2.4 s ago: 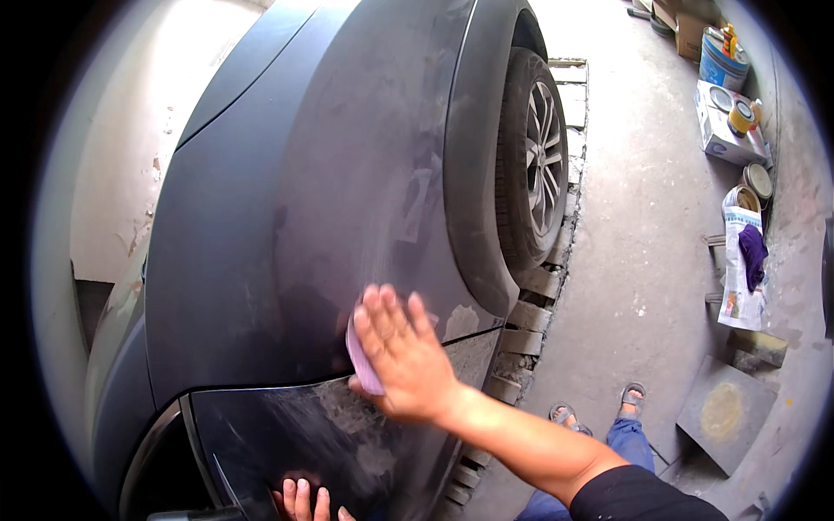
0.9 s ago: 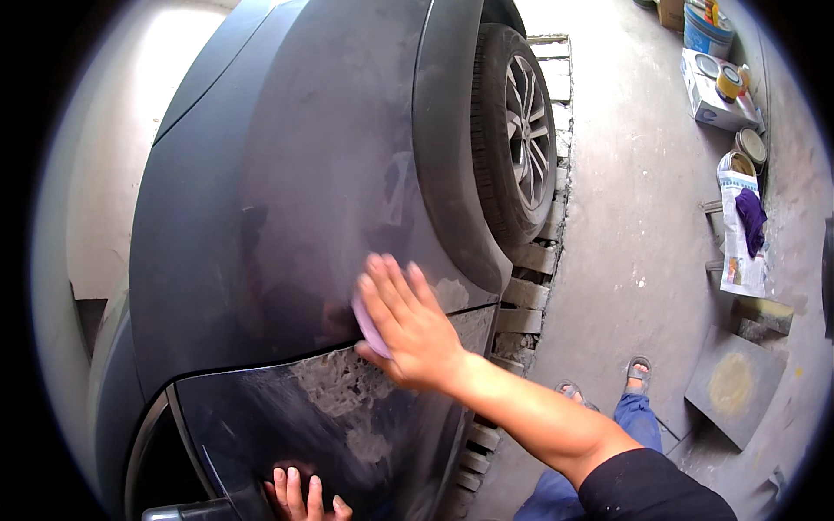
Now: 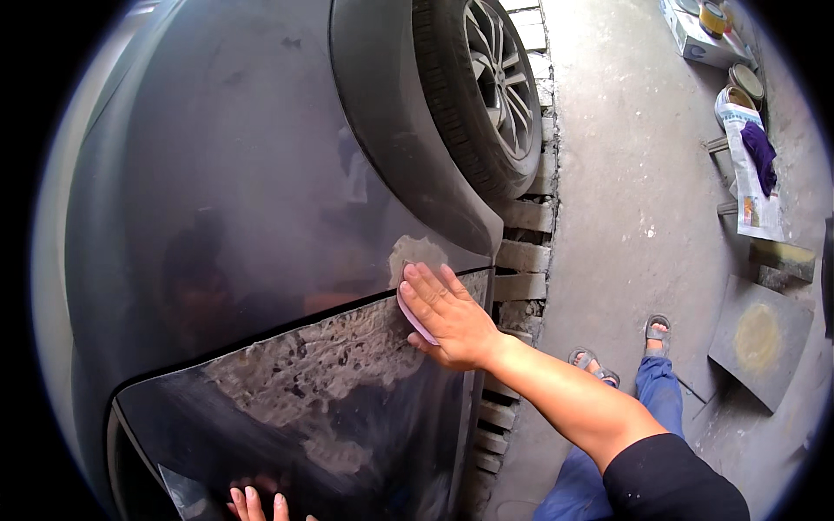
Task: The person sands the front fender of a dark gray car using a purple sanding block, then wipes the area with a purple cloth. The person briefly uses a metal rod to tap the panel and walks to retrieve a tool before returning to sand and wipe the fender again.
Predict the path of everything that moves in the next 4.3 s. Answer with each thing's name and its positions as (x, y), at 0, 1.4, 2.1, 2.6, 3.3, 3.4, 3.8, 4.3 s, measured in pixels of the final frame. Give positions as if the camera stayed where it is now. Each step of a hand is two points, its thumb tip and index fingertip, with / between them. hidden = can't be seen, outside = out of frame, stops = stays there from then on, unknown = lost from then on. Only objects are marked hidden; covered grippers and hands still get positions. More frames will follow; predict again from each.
light purple sanding pad: (416, 314) (412, 309) (400, 274) (372, 267) (396, 259) (431, 271) (428, 271) (412, 287)
right hand: (413, 336)/(400, 281) (405, 331)/(402, 273) (388, 313)/(400, 248) (377, 307)/(382, 240) (404, 299)/(408, 239) (426, 306)/(436, 251) (427, 310)/(433, 257) (403, 315)/(421, 265)

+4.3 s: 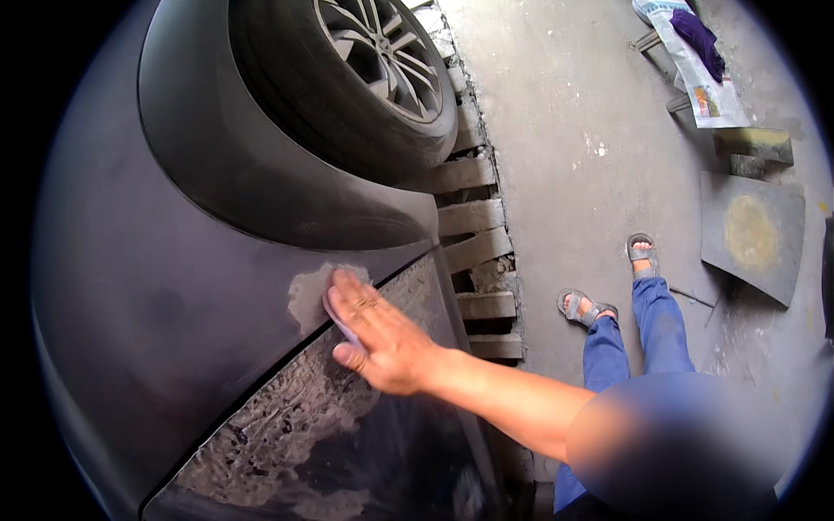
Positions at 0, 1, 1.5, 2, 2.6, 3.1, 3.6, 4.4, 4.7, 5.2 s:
light purple sanding pad: (340, 317) (392, 304) (352, 311) (379, 284) (377, 291) (277, 312) (336, 353) (329, 373) (366, 305) (362, 311)
right hand: (341, 349)/(342, 288) (375, 307)/(390, 269) (359, 345)/(353, 287) (400, 321)/(368, 274) (398, 322)/(354, 276) (305, 341)/(248, 279) (355, 374)/(302, 333) (346, 388)/(282, 349) (377, 338)/(351, 290) (359, 331)/(361, 282)

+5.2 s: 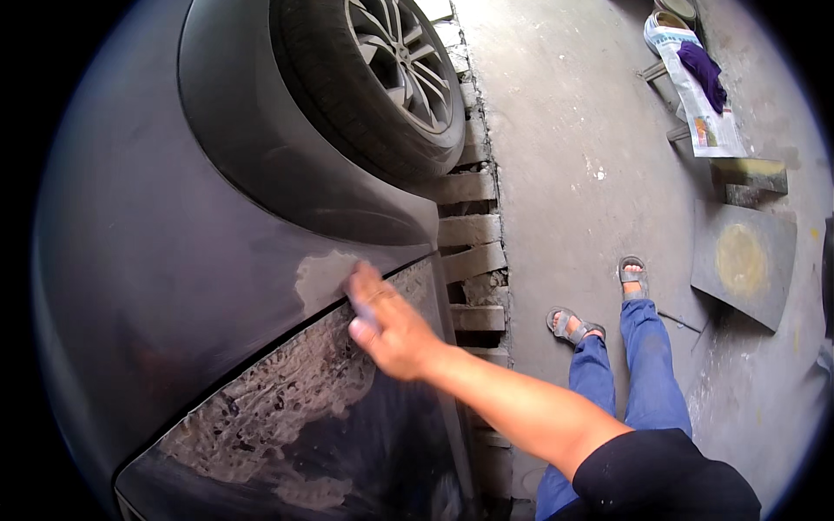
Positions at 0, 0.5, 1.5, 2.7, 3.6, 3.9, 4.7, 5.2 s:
light purple sanding pad: (362, 303) (434, 286) (666, 337) hidden (738, 117) stops
dark purple cloth: (702, 73) (702, 73) (702, 73) (712, 81) hidden outside (121, 426) (94, 387)
left hand: outside outside (356, 447)/(304, 422) (506, 319)/(492, 310) (599, 273)/(567, 272) (551, 380)/(528, 368) (532, 430)/(527, 421) (529, 426)/(514, 412)
right hand: (358, 321)/(364, 274) (423, 285)/(424, 259) (656, 322)/(654, 331) (717, 105)/(728, 89) unknown

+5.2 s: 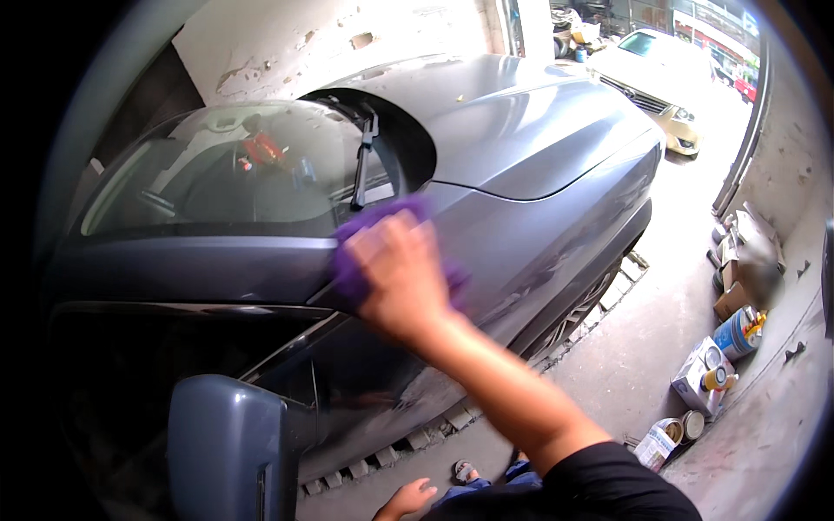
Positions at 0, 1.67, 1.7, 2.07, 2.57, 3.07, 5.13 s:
dark purple cloth: (388, 254) (601, 226) (581, 242) (617, 225) (603, 245) (552, 321) (479, 396)
left hand: (434, 487)/(426, 478) (460, 304)/(457, 268) (458, 304)/(455, 268) (460, 306)/(455, 270) (461, 306)/(450, 269) (470, 301)/(466, 264) unknown
right hand: (369, 294)/(360, 237) (570, 231)/(610, 217) (550, 250)/(595, 236) (605, 212)/(625, 223) (587, 240)/(611, 237) (510, 336)/(548, 310) (462, 401)/(475, 391)

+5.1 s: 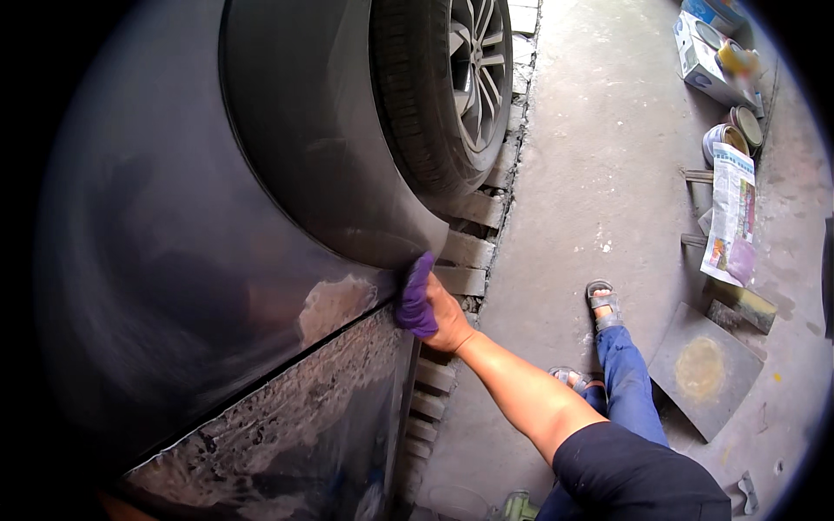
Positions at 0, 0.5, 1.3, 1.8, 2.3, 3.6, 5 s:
dark purple cloth: (417, 297) (376, 294) (366, 289) (242, 259) (211, 436) (117, 455) outside
right hand: (410, 314)/(414, 286) (371, 328)/(383, 290) (344, 315)/(364, 269) (243, 315)/(208, 237) (235, 459)/(183, 455) (188, 478)/(128, 477) (659, 433)/(659, 431)

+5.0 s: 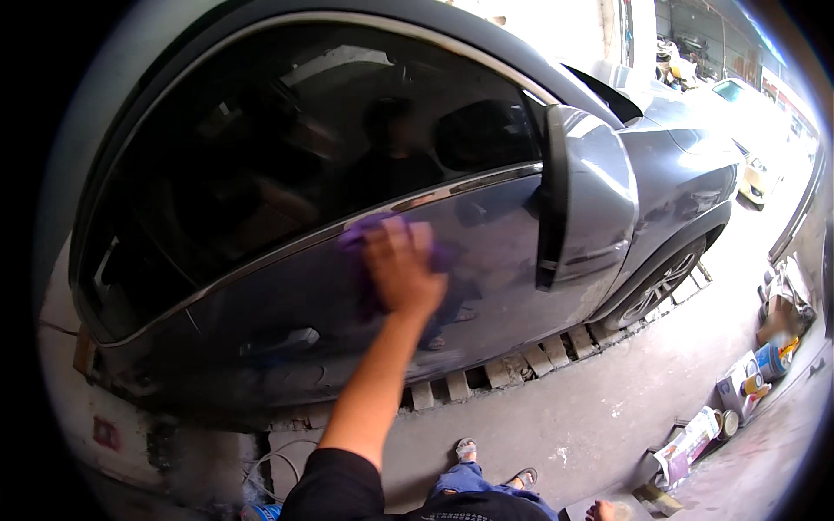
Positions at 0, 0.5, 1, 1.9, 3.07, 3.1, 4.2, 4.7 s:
dark purple cloth: (388, 250) (397, 254) (422, 250) (342, 276) (281, 381) (277, 384) (357, 394) (365, 398)
left hand: (426, 261)/(408, 225) (426, 280)/(418, 232) (444, 279)/(435, 230) (383, 279)/(329, 251) (273, 372)/(270, 377) (268, 375)/(268, 377) (334, 397)/(342, 384) (345, 402)/(348, 389)
right hand: (585, 500)/(583, 502) (563, 490)/(566, 486) (563, 488)/(560, 487) (576, 457)/(573, 456) (585, 447)/(587, 441) (587, 451)/(588, 445) (596, 438)/(593, 434) unknown

